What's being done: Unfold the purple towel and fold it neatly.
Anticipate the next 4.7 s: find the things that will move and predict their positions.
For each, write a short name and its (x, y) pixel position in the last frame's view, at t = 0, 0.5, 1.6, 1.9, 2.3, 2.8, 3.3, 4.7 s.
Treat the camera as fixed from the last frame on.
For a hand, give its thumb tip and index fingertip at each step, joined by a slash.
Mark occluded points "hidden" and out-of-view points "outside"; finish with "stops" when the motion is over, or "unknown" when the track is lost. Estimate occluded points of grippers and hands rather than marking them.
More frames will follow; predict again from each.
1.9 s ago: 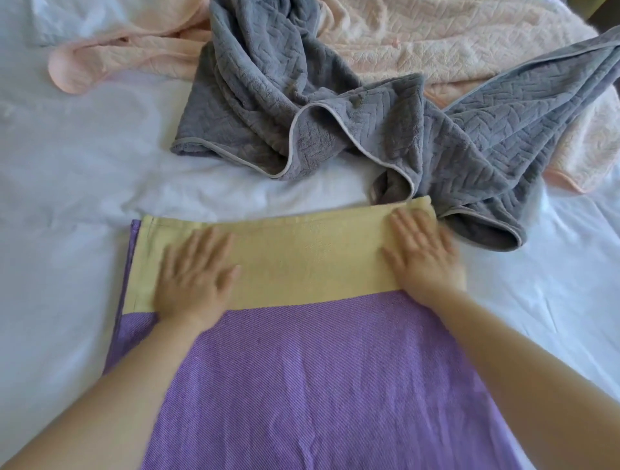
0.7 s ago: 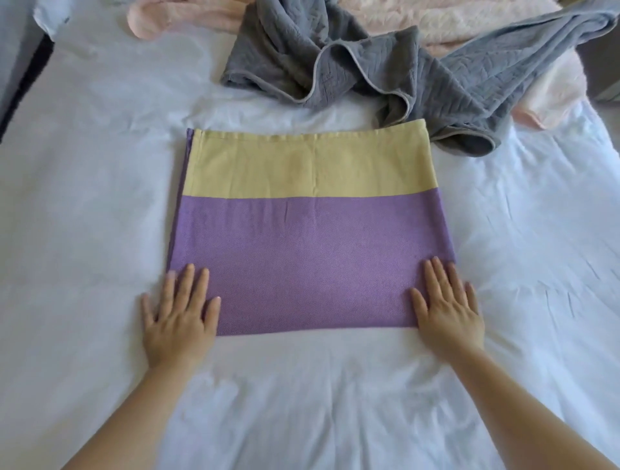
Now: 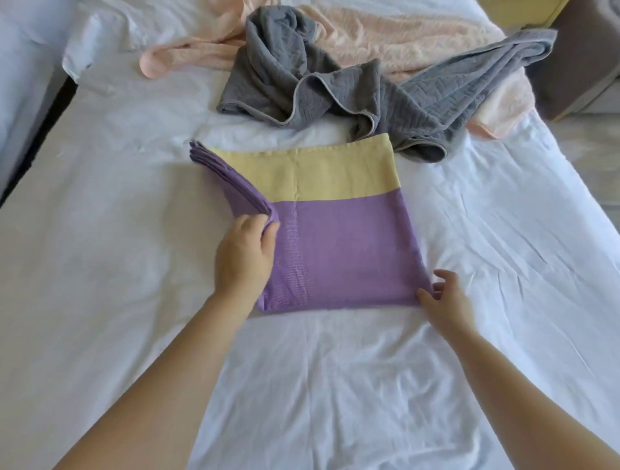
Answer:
purple towel with yellow band: (325, 228) (357, 228) (355, 230) (352, 229) (353, 221) (355, 217) (351, 226) (350, 224)
left hand: (270, 222)/(263, 231) (393, 310)/(399, 281) (304, 200)/(301, 182) (313, 162)/(306, 140) (314, 150)/(304, 153) (326, 154)/(325, 144) (331, 174)/(326, 154) (329, 279)/(314, 247)
right hand: (418, 292)/(433, 275) (435, 297)/(437, 289) (366, 208)/(378, 184) (375, 175)/(378, 162) (361, 146)/(377, 145) (377, 144)/(392, 132) (352, 164)/(364, 145) (407, 272)/(423, 255)

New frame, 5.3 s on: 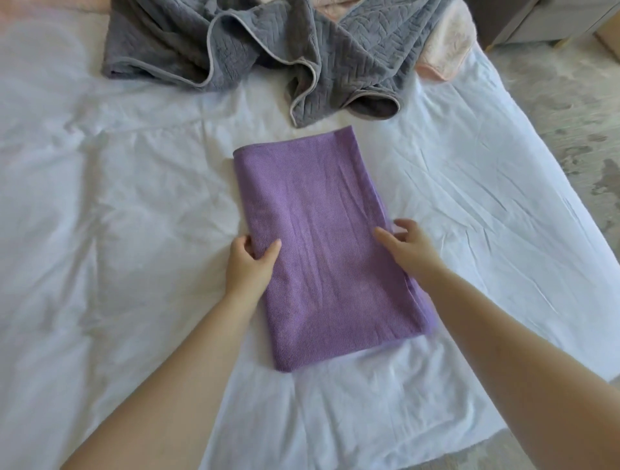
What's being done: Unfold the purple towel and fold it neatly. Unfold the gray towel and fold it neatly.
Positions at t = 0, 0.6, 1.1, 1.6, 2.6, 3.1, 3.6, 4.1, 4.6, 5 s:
purple towel with yellow band: (325, 247) (428, 212) (481, 196) (529, 230) (508, 243) (505, 229) (488, 182) stops
gray herringbone towel: (286, 44) (286, 44) (286, 44) (286, 44) (286, 44) (286, 44) (286, 44) (299, 35) outside outside
left hand: (280, 240)/(255, 238) (375, 165)/(370, 124) (438, 167)/(424, 178) (475, 264)/(465, 263) (466, 198)/(449, 168) (438, 164)/(426, 138) (291, 168)/(248, 151) (290, 164)/(253, 148) outside unknown
right hand: (375, 227)/(393, 220) (466, 189)/(477, 171) (521, 206)/(509, 210) (571, 251)/(575, 238) (497, 198)/(501, 170) (477, 159)/(477, 134) (387, 99)/(392, 81) (375, 67)/(373, 71) unknown

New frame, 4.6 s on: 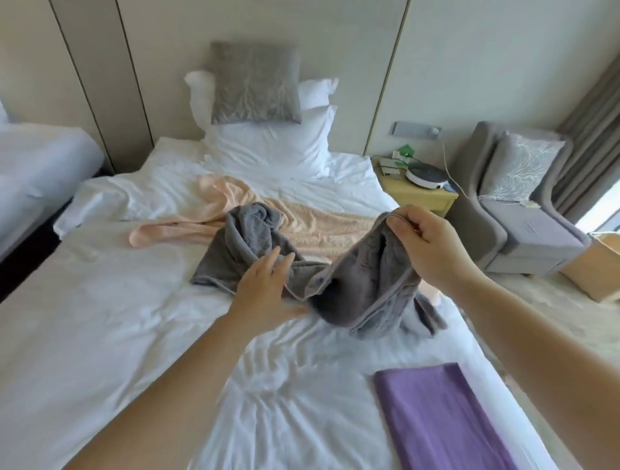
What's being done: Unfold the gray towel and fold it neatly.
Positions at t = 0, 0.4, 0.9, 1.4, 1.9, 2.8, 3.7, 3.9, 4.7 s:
gray herringbone towel: (334, 276) (440, 297) (402, 340) (384, 320) (355, 316) (321, 328) (343, 311) (327, 276) (267, 257)
left hand: (311, 307)/(291, 250) (332, 253)/(337, 224) (419, 99)/(440, 82) (371, 137)/(393, 144) (225, 70)/(225, 105) (436, 94)/(406, 107) outside unknown
right hand: (389, 216)/(385, 224) outside outside/(608, 204) outside/(609, 26) (537, 210)/(567, 228) (491, 28)/(455, 76) (374, 161)/(411, 175) (384, 194)/(384, 199) (317, 219)/(332, 228)

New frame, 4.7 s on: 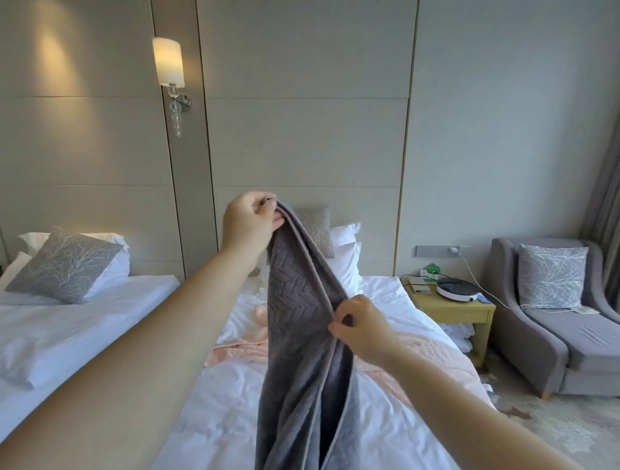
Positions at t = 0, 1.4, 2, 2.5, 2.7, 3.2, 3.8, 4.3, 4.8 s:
gray herringbone towel: (308, 354) (339, 356) (381, 400) (343, 367) (354, 366) (341, 378) (304, 374) (299, 356) (350, 387)
left hand: (270, 201)/(276, 198) (296, 217)/(296, 219) (376, 306)/(377, 319) (341, 255)/(350, 257) (313, 260)/(323, 261) (298, 271)/(312, 269) (301, 253)/(314, 255) (311, 227)/(318, 223) (357, 339)/(353, 296)
right hand: (329, 326)/(335, 329) (396, 334)/(408, 337) (389, 325)/(388, 326) (390, 321)/(398, 320) (382, 313)/(399, 307) (396, 354)/(410, 351) (369, 354)/(369, 342) (342, 353)/(354, 345) (356, 308)/(350, 305)

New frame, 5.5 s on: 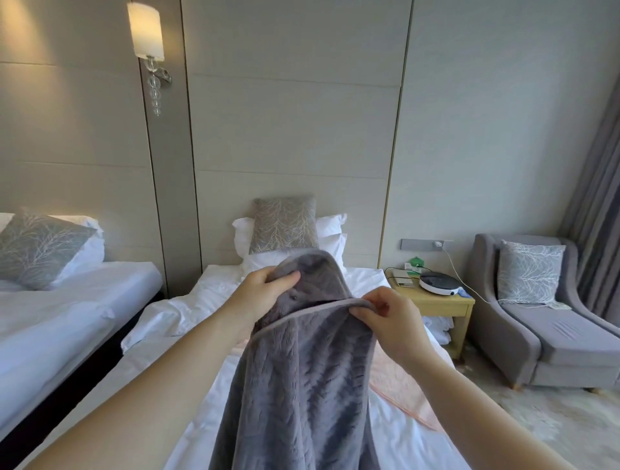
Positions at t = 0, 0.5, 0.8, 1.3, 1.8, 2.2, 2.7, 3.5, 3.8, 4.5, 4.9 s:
gray herringbone towel: (305, 373) (295, 371) (304, 378) (286, 378) (285, 387) (284, 371) (312, 397) (294, 380) (304, 397) (321, 430) (291, 390)
left hand: (301, 269)/(303, 275) (294, 267)/(302, 264) (330, 286)/(331, 287) (302, 278)/(315, 252) (299, 262)/(292, 254) (218, 229)/(240, 219) (322, 289)/(309, 294) (219, 228)/(218, 231) (248, 282)/(232, 271) (338, 346)/(335, 340) (290, 300)/(288, 293)
right hand: (353, 307)/(359, 308) (328, 282)/(335, 280) (320, 283)/(335, 282) (318, 300)/(327, 300) (306, 334)/(312, 329) (330, 314)/(340, 330) (330, 305)/(333, 306) (367, 372)/(365, 380) (358, 329)/(346, 330) (344, 351)/(338, 338) (361, 326)/(374, 339)

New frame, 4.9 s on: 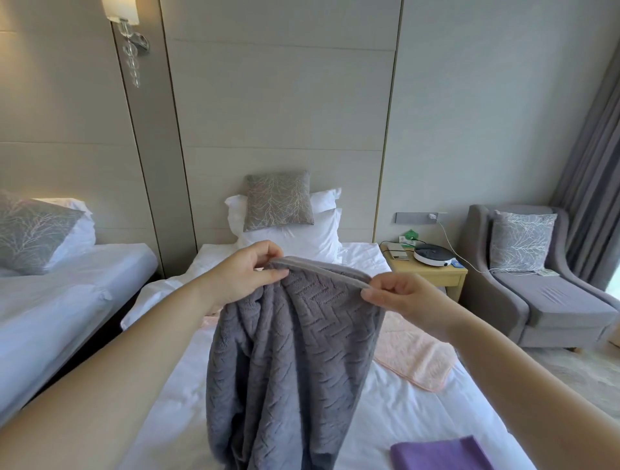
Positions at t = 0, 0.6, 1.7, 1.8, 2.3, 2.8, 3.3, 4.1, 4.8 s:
gray herringbone towel: (291, 359) (300, 371) (289, 396) (283, 392) (267, 348) (286, 329) (289, 326) (288, 395) (286, 389)
left hand: (286, 272)/(284, 266) (264, 267)/(253, 263) (288, 308)/(296, 298) (278, 295)/(287, 292) (197, 250)/(216, 249) (197, 215)/(204, 215) (191, 215)/(196, 204) (200, 302)/(224, 290) (195, 286)/(212, 283)
right hand: (359, 295)/(372, 307) (360, 270)/(369, 283) (300, 306)/(305, 299) (301, 324)/(304, 310) (348, 337)/(353, 320) (376, 245)/(386, 245) (379, 222)/(389, 218) (370, 303)/(360, 300) (383, 317)/(395, 315)

